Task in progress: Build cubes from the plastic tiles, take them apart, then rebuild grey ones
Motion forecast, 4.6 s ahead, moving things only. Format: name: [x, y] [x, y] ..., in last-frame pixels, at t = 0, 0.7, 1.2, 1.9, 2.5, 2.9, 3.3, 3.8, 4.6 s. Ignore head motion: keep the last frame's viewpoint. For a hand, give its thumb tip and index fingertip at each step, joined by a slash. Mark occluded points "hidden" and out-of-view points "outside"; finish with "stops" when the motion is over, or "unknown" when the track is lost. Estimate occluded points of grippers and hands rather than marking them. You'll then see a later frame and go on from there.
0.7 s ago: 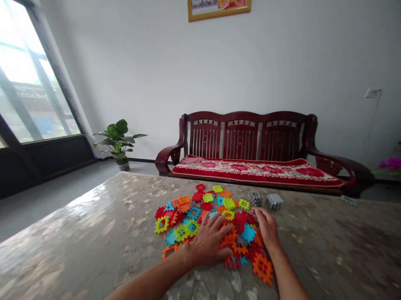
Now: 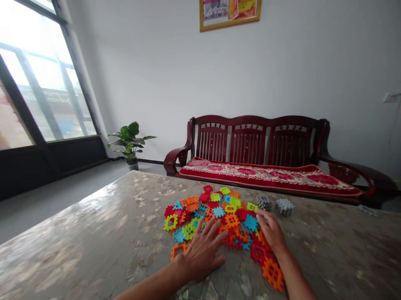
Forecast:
left hand: [223, 260]/[230, 233] [208, 208]/[210, 200] [224, 193]/[222, 188] [230, 190]/[229, 189] [229, 201]/[230, 197] [181, 200]/[180, 195] [180, 211]/[177, 204] [180, 212]/[179, 204] [181, 211]/[180, 204]
right hand: [257, 215]/[254, 213] [257, 214]/[253, 214] [257, 213]/[253, 214] [259, 213]/[255, 214] [258, 213]/[252, 212] [258, 213]/[254, 211] [266, 212]/[259, 213] [260, 212]/[258, 214] [244, 232]/[243, 211]

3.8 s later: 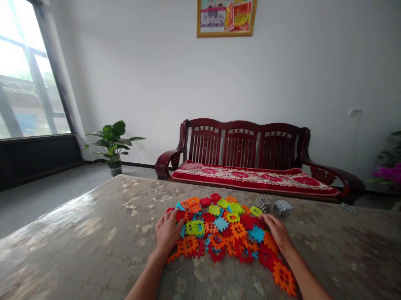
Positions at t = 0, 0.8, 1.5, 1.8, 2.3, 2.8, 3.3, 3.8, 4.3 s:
lime green plastic tile: hidden hidden [264, 239] [265, 239] [268, 237] [267, 232] [222, 211] hidden hidden
left hand: [180, 219]/[178, 210] [181, 218]/[179, 210] [180, 218]/[180, 210] [181, 218]/[179, 210] [181, 218]/[179, 209] [181, 218]/[180, 210] [181, 218]/[180, 210] [181, 217]/[182, 208] [202, 226]/[205, 218]
right hand: [264, 214]/[260, 216] [248, 235]/[245, 214] [235, 209]/[233, 204] [224, 203]/[224, 199] [269, 253]/[262, 226] [265, 240]/[266, 233] [244, 203]/[243, 201] [272, 225]/[267, 225] [258, 225]/[247, 213]

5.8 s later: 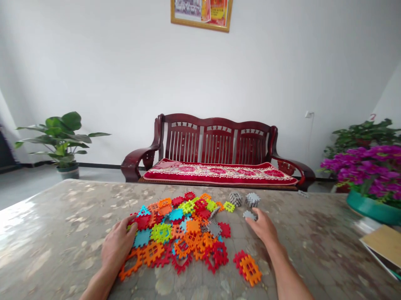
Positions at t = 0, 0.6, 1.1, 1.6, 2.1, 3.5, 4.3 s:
grey plastic tile: [249, 215] [250, 207] [254, 194] [252, 196] [252, 196] hidden hidden
grey plastic tile: [214, 212] [214, 212] [214, 212] [214, 212] [215, 215] [253, 193] [251, 196]
right hand: [249, 217]/[252, 210] [250, 210]/[255, 200] [254, 195]/[260, 187] [243, 200]/[242, 196] [218, 219]/[215, 213] [251, 195]/[258, 188] [232, 211]/[229, 203]

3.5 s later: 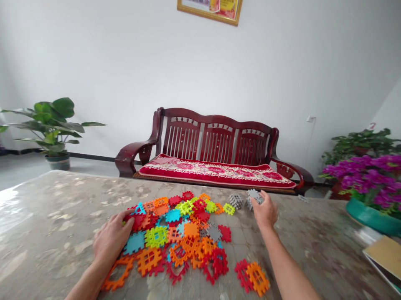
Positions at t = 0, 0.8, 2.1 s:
grey plastic tile: [214, 233] [214, 233] [234, 222]
right hand: [253, 198]/[260, 192] [233, 215]/[229, 206] [239, 223]/[235, 213]

